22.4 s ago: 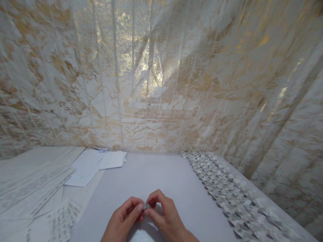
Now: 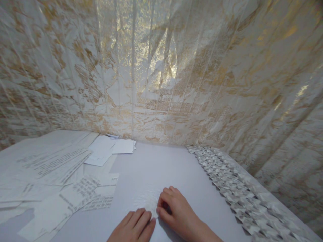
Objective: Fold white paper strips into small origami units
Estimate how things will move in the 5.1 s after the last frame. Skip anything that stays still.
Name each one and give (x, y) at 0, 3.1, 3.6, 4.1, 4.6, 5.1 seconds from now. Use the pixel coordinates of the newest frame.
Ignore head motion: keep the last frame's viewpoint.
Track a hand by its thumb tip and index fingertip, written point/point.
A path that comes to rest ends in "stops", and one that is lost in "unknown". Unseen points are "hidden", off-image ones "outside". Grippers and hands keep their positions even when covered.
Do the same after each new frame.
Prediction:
left hand: (149, 233)/(153, 221) (148, 222)/(144, 224) unknown
right hand: (160, 210)/(159, 212) (153, 230)/(150, 216) (153, 220)/(152, 216) (154, 220)/(151, 220) (157, 218)/(151, 214) (158, 223)/(152, 225)

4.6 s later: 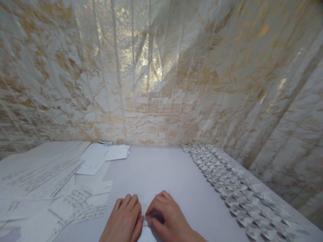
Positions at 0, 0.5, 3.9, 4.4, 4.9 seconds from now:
left hand: (137, 213)/(141, 215) (136, 212)/(142, 213) (140, 234)/(145, 211) unknown
right hand: (153, 222)/(146, 219) (154, 227)/(147, 229) (143, 232)/(141, 225) (156, 223)/(145, 225) (155, 226)/(145, 220)

